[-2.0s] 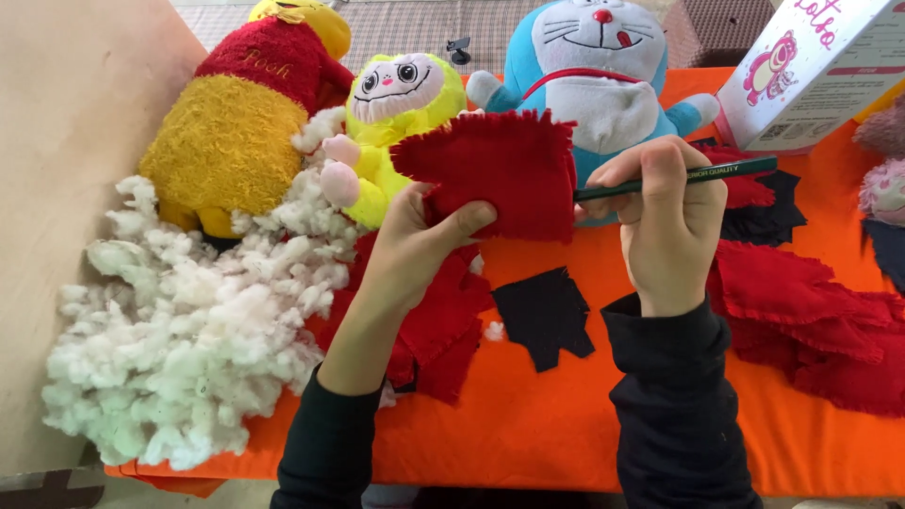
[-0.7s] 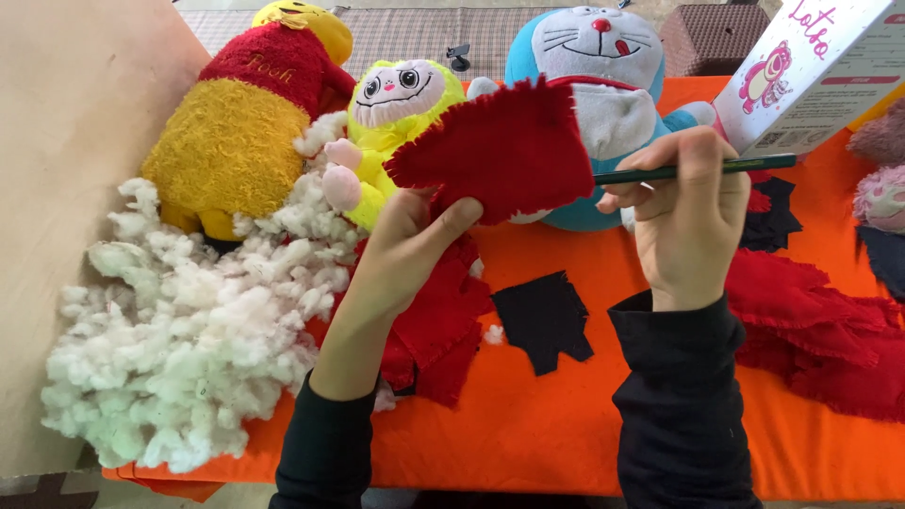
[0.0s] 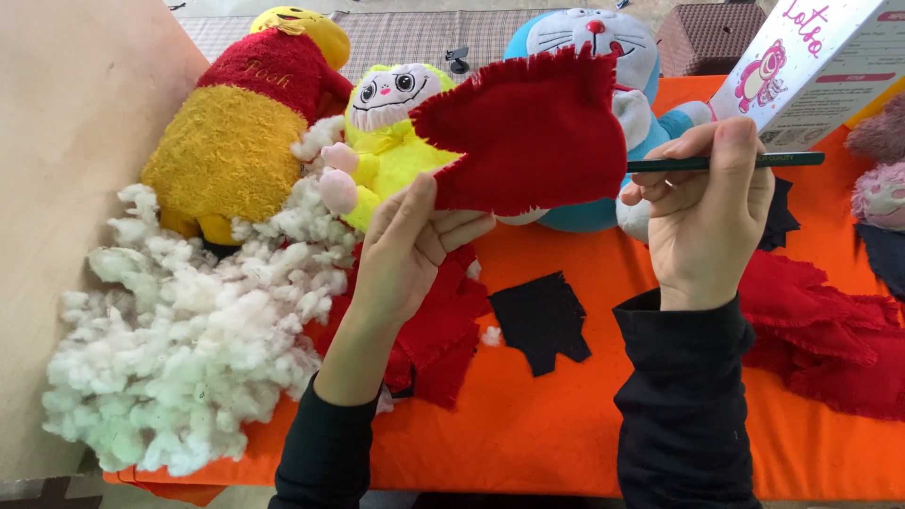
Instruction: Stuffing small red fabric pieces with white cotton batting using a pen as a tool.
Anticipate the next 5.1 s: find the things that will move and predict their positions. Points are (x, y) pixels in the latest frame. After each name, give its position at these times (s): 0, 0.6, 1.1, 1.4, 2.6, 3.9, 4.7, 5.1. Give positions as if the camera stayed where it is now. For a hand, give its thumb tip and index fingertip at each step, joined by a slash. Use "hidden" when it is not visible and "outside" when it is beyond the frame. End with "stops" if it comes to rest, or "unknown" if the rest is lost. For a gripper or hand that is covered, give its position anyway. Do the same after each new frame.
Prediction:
red stitched fabric pouch: (526, 134) (497, 163) (490, 167) (504, 182) (487, 186) (421, 239) (470, 199) (478, 195)
dark green pencil: (714, 163) (680, 187) (698, 188) (677, 200) (697, 196) (713, 198) (710, 219) (653, 205)
left hand: (422, 180)/(470, 174) (468, 208)/(476, 186) (481, 213)/(485, 185) (495, 221)/(504, 195) (471, 212)/(472, 172) (398, 226)/(435, 216) (451, 223)/(466, 182) (473, 214)/(478, 173)
right hand: (738, 126)/(678, 157) (680, 150)/(633, 181) (729, 151)/(668, 177) (662, 165)/(608, 188) (699, 163)/(659, 184) (878, 170)/(773, 189) (760, 188)/(696, 196) (636, 183)/(594, 192)

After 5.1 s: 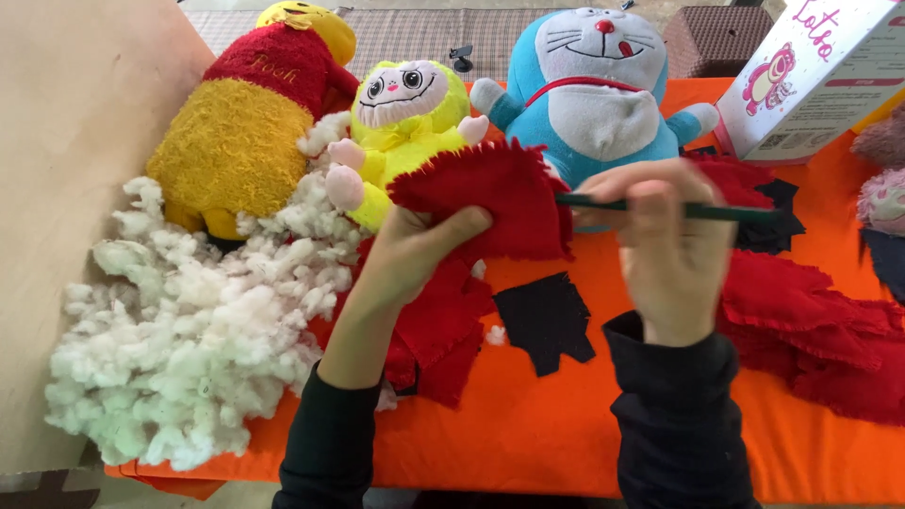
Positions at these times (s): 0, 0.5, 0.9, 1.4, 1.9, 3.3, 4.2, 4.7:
red stitched fabric pouch: (488, 195) (483, 182) (488, 192) (496, 202) (499, 206) (465, 182) (468, 175) (474, 200)
dark green pencil: (665, 208) (639, 183) (656, 181) (647, 189) (648, 188) (659, 184) (652, 208) (645, 216)
left hand: (482, 213)/(488, 173) (476, 197)/(477, 162) (464, 193)/(476, 163) (479, 204)/(493, 188) (482, 211)/(494, 191) (435, 185)/(443, 149) (427, 177)/(451, 157) (449, 197)/(460, 167)
right hand: (649, 185)/(605, 193) (642, 164)/(602, 170) (660, 159)/(619, 171) (633, 161)/(593, 185) (630, 162)/(589, 187) (690, 165)/(650, 166) (667, 191)/(616, 187) (636, 189)/(582, 200)

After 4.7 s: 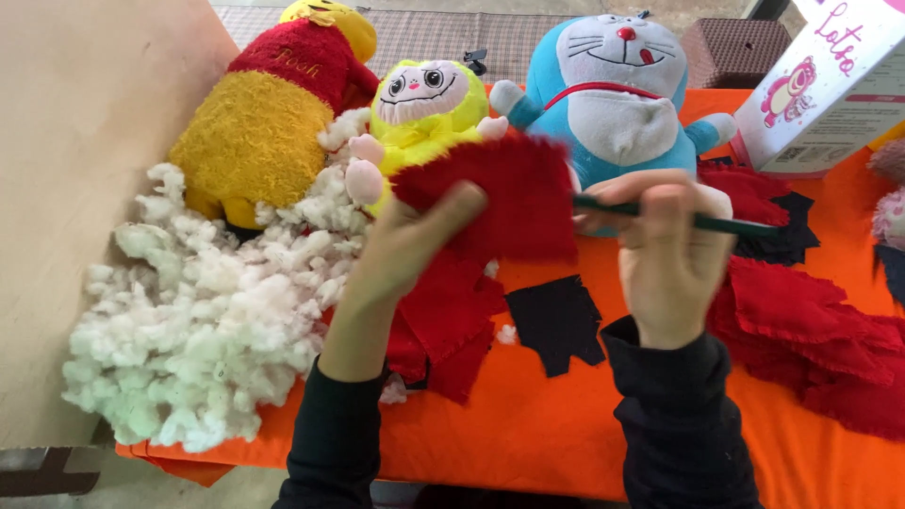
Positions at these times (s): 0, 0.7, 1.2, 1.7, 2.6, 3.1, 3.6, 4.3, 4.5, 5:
red stitched fabric pouch: (498, 195) (158, 116) (432, 204) (457, 243) (451, 264) (443, 257) (458, 263) (467, 159) (477, 155) (482, 161)
dark green pencil: (670, 216) (551, 304) (593, 319) (701, 359) (562, 339) (724, 366) (612, 270) (642, 207) (688, 183) (656, 183)
small white cotton tuft: (506, 335) (539, 282) (581, 212) (574, 291) hidden hidden hidden hidden hidden hidden
left hand: (474, 191)/(484, 163) (97, 141)/(141, 100) (388, 181)/(404, 170) (426, 211)/(450, 198) (414, 225)/(449, 203) (390, 220)/(419, 201) (440, 201)/(452, 203) (472, 186)/(459, 133) (467, 186)/(468, 139) (479, 180)/(483, 144)
right hand: (663, 189)/(606, 199) (507, 340)/(514, 311) (588, 212)/(608, 216) (572, 304)/(607, 312) (559, 321)/(509, 296) (853, 376)/(748, 324) (561, 258)/(533, 256) (608, 196)/(601, 193) (696, 163)/(679, 168) (627, 184)/(612, 175)

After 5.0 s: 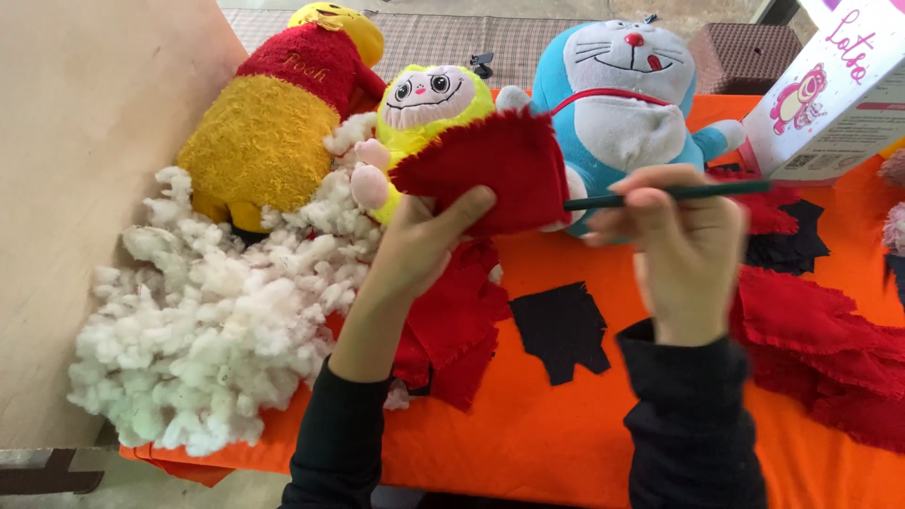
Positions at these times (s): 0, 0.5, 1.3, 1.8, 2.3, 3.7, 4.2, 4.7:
red stitched fabric pouch: (488, 170) (484, 166) (482, 170) (484, 172) (488, 175) (498, 173) (496, 193) (515, 221)
dark green pencil: (665, 195) (652, 188) (656, 186) (645, 180) (647, 185) (693, 176) (699, 178) (702, 208)
left hand: (486, 190)/(489, 152) (482, 191)/(475, 149) (474, 191)/(478, 157) (468, 192)/(477, 162) (488, 196)/(495, 164) (479, 192)/(494, 170) (488, 216)/(474, 186) (496, 241)/(490, 212)
right hand: (635, 196)/(620, 186) (673, 171)/(619, 186) (678, 168)/(627, 178) (674, 165)/(621, 172) (673, 170)/(616, 178) (749, 149)/(689, 167) (745, 158)/(713, 175) (727, 186)/(703, 196)

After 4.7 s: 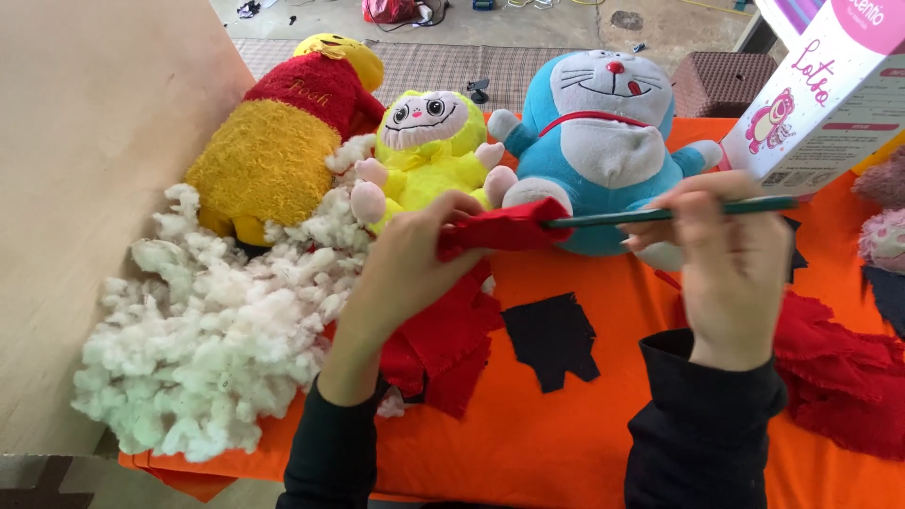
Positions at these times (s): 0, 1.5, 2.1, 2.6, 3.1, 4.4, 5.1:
red stitched fabric pouch: (502, 229) (540, 335) (488, 233) (495, 215) (484, 207) (534, 226) (546, 254)
dark green pencil: (667, 213) (565, 251) (638, 269) (655, 213) (636, 202) (590, 224) (610, 257)
left hand: (484, 247)/(479, 221) (512, 325)/(550, 302) (436, 234)/(488, 188) (490, 236)/(486, 220) (476, 228)/(474, 204) (477, 255)/(480, 191) (323, 251)/(310, 262)
right hand: (686, 193)/(669, 203) (551, 242)/(518, 248) (661, 293)/(625, 259) (677, 193)/(632, 207) (646, 184)/(612, 198) (548, 224)/(539, 213) (567, 282)/(564, 237)

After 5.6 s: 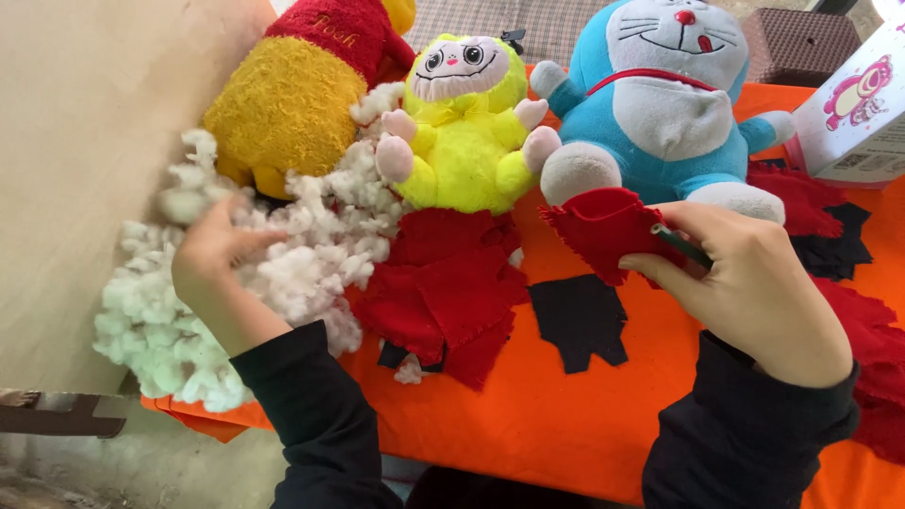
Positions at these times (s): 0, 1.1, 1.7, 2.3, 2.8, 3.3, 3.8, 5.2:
red stitched fabric pouch: (605, 233) (609, 208) (606, 210) (601, 203) (627, 199) (668, 247) (671, 253) (623, 263)
dark green pencil: (683, 246) (678, 230) (660, 228) (663, 215) (681, 220) (696, 204) (712, 187) (647, 208)
white cotton clump: hidden (440, 133) (537, 179) (533, 143) (510, 160) (549, 184) (522, 225) (568, 196)
left hand: (288, 238)/(240, 196) (437, 148)/(438, 107) (525, 162)/(554, 142) (519, 163)/(542, 103) (474, 158)/(500, 154) (545, 186)/(550, 146) (536, 243)/(553, 205) (570, 192)/(571, 177)
right hand: (629, 266)/(633, 217) (623, 241)/(637, 195) (609, 237)/(616, 200) (612, 229)/(625, 190) (639, 223)/(640, 179) (646, 176)/(606, 210) (640, 199)/(625, 196) (599, 198)/(590, 197)

